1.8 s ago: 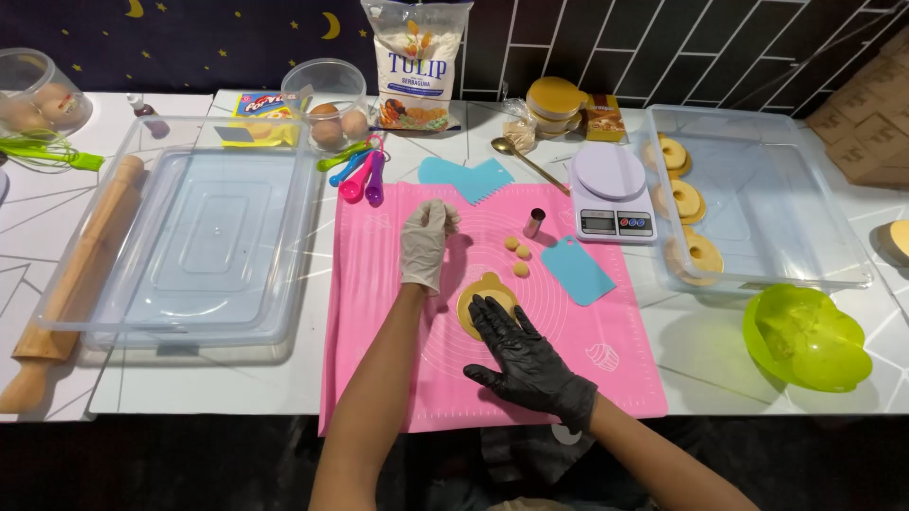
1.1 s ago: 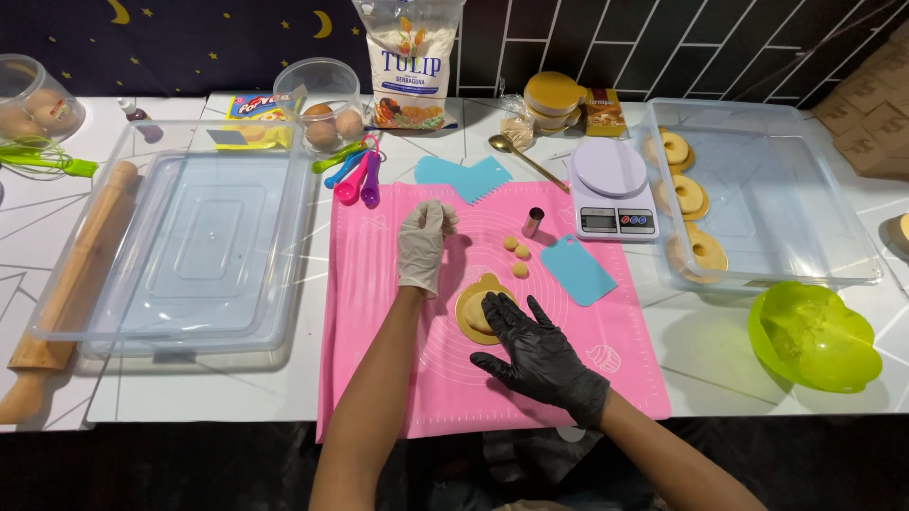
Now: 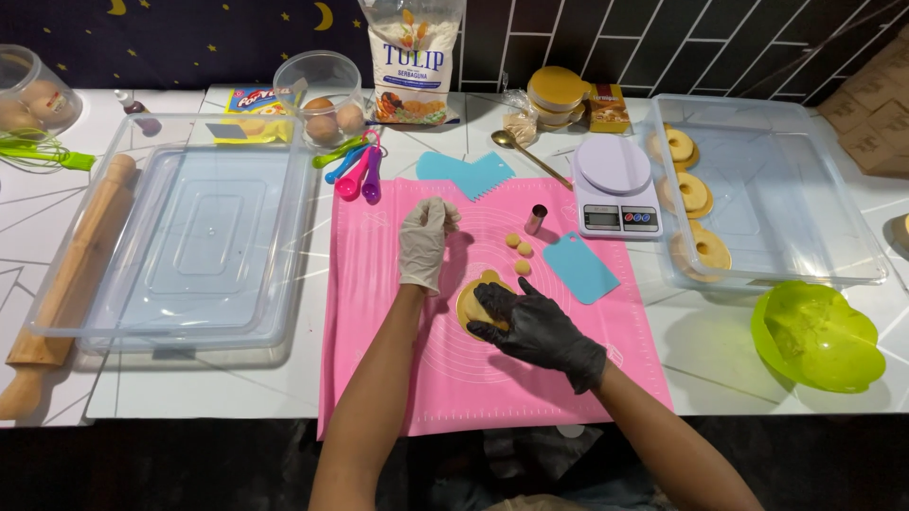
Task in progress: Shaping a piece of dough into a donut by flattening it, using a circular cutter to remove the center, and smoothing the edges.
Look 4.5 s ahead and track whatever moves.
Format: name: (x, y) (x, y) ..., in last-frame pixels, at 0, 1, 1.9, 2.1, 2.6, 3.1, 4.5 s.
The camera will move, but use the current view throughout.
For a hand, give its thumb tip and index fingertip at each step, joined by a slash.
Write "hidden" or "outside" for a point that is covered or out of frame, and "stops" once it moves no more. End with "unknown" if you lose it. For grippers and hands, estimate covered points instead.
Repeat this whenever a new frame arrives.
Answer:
left hand: (435, 197)/(450, 209) (436, 199)/(453, 210) (433, 198)/(448, 209) (433, 198)/(449, 209) (434, 197)/(449, 209) (415, 192)/(437, 190) (412, 311)/(424, 265)
right hand: (472, 330)/(477, 296) (478, 374)/(483, 316) (462, 358)/(469, 306) (466, 352)/(472, 305) (468, 341)/(467, 294) (540, 285)/(522, 260) (542, 291)/(542, 251)

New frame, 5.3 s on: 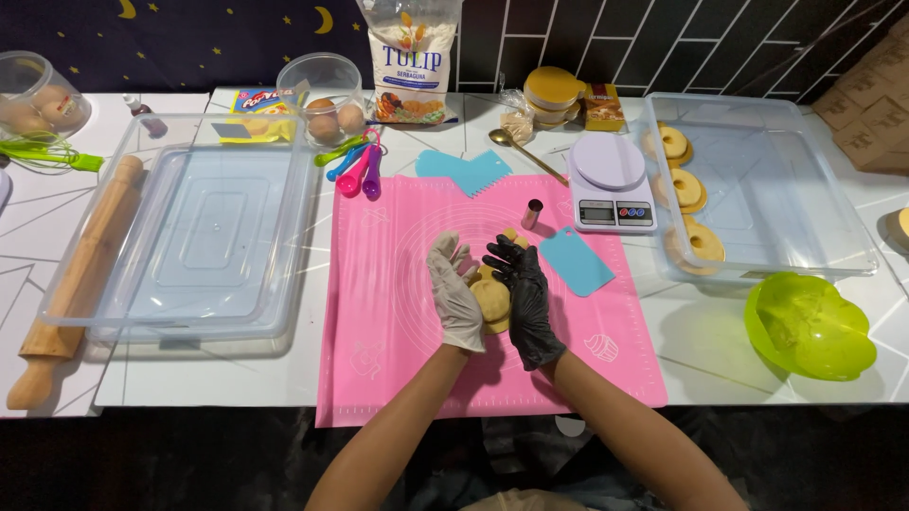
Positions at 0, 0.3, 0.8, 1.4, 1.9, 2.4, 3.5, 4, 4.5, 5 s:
left hand: (435, 252)/(441, 237) (407, 257)/(423, 239) (368, 230)/(380, 209) (373, 234)/(387, 217) (374, 235)/(389, 216) (374, 234)/(387, 214) (375, 230)/(393, 214) (376, 230)/(395, 213) (385, 233)/(404, 216) (387, 232)/(406, 214)
right hand: (530, 250)/(499, 237) (517, 254)/(511, 234) (477, 336)/(481, 272) (484, 359)/(489, 292) (476, 359)/(481, 298) (459, 364)/(463, 303) (473, 359)/(481, 305) (467, 346)/(472, 294) (477, 327)/(474, 283) (480, 341)/(486, 291)

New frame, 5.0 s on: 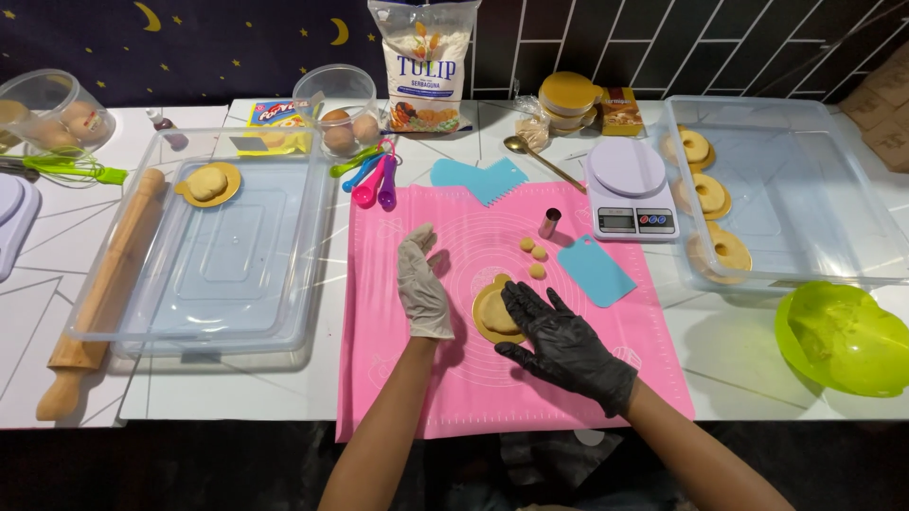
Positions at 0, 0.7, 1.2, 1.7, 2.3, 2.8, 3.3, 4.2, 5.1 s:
left hand: (405, 245)/(423, 226) (408, 246)/(427, 229) (406, 246)/(424, 227) (408, 248)/(429, 230) (413, 245)/(430, 229) (413, 246)/(431, 229) (412, 245)/(432, 229) (414, 246)/(434, 230) (466, 257)/(457, 238)
right hand: (500, 354)/(505, 303) (469, 353)/(476, 299) (470, 366)/(476, 308) (496, 385)/(499, 325) (507, 361)/(513, 312) (487, 338)/(492, 293) (494, 332)/(501, 289) (488, 356)/(490, 313) (552, 258)/(524, 243)

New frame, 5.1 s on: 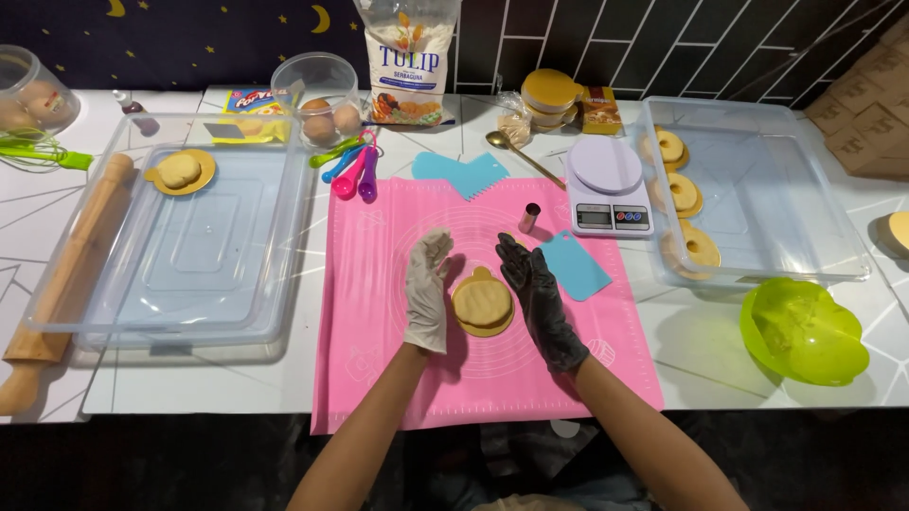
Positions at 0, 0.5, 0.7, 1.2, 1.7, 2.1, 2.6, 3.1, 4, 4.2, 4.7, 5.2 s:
small metal cylindrical cutter: (528, 217) (528, 217) (528, 217) (528, 217) (528, 217) (528, 217) (528, 217) (528, 217) (528, 217) (528, 217) (525, 224) (494, 290)
left hand: (447, 249)/(438, 230) (447, 261)/(465, 242) (437, 264)/(457, 242) (433, 256)/(453, 239) (425, 259)/(446, 242) (428, 261)/(451, 241) (388, 250)/(414, 234) (397, 247)/(414, 233) (467, 330)/(454, 268) (466, 328)/(461, 272) (474, 330)/(462, 268) (472, 334)/(465, 281)
right hand: (532, 252)/(505, 236) (530, 260)/(504, 243) (530, 265)/(504, 248) (528, 261)/(498, 242) (527, 242)/(489, 242) (520, 241)/(480, 250) (473, 329)/(481, 264) (492, 332)/(487, 275) (532, 269)/(523, 251) (528, 235)/(533, 184) (531, 233)/(534, 216) (499, 302)/(495, 283)

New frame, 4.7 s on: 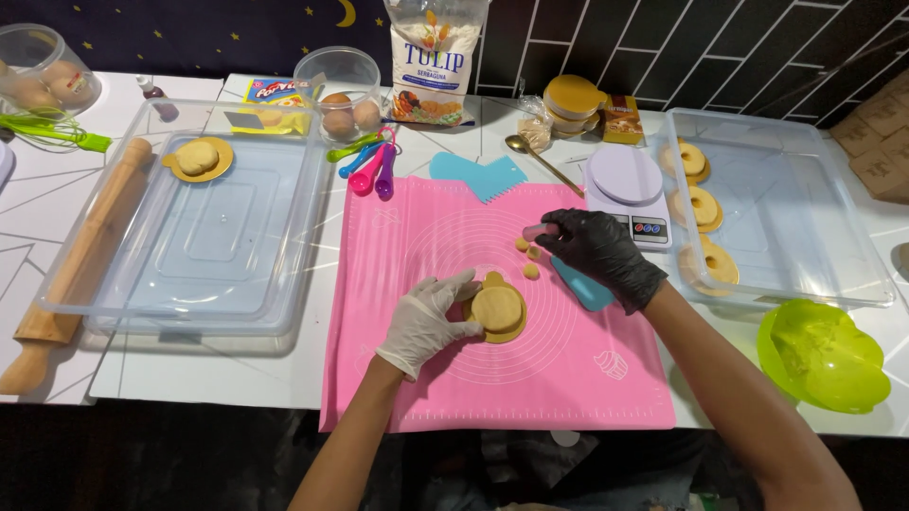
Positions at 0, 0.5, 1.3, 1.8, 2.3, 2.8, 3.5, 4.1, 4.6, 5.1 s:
small metal cylindrical cutter: (540, 231) (505, 297) (502, 306) (501, 306) (501, 309) (501, 308) (497, 309) (505, 296) (551, 254) (567, 259)
right hand: (546, 240)/(550, 224) (511, 309)/(507, 289) (508, 312)/(519, 302) (508, 308)/(518, 303) (508, 304)/(519, 304) (506, 304)/(514, 304) (500, 312)/(512, 313) (505, 294)/(511, 281) (561, 255)/(575, 254) (551, 251)/(568, 263)

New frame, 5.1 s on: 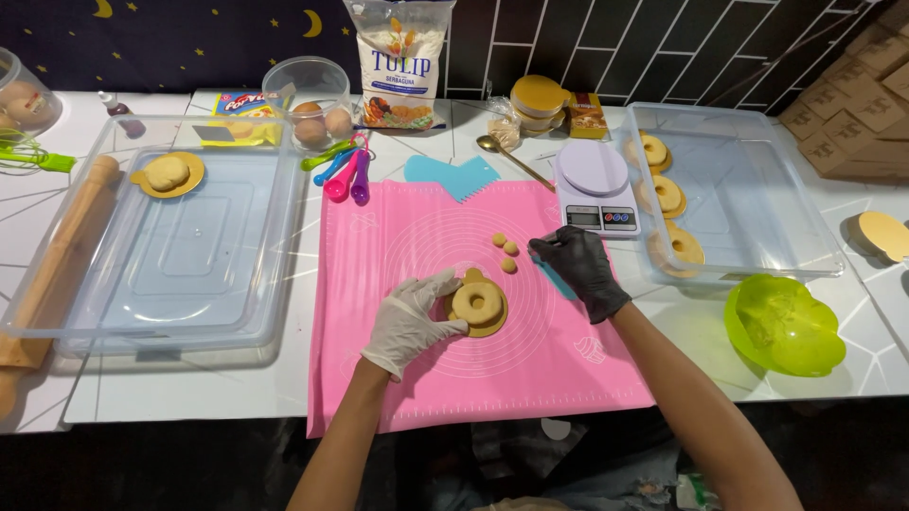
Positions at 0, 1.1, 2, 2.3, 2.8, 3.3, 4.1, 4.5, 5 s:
round dough piece (donut): (477, 302) (477, 302) (477, 302) (477, 302) (477, 302) (477, 302) (474, 302) (475, 303) (573, 256)
round gold cake board with tab: (477, 308) (477, 308) (477, 308) (477, 308) (477, 308) (477, 307) (472, 306) (474, 307) (569, 262)
small metal cylindrical cutter: (541, 250) (539, 233) (537, 211) stops
left hand: (468, 333)/(459, 279) (466, 331)/(459, 279) (475, 343)/(452, 273) (480, 341)/(439, 269) (476, 343)/(424, 291) (475, 341)/(432, 290) (478, 344)/(443, 299) (479, 343)/(443, 305) (453, 340)/(436, 301)
right hand: (525, 243)/(543, 253) (524, 224)/(535, 234) (536, 207)/(542, 198) (510, 234)/(508, 236) (456, 257)/(477, 266) (458, 254)/(476, 262) (473, 266)/(463, 261) (503, 310)/(492, 282) (597, 265)/(596, 242)

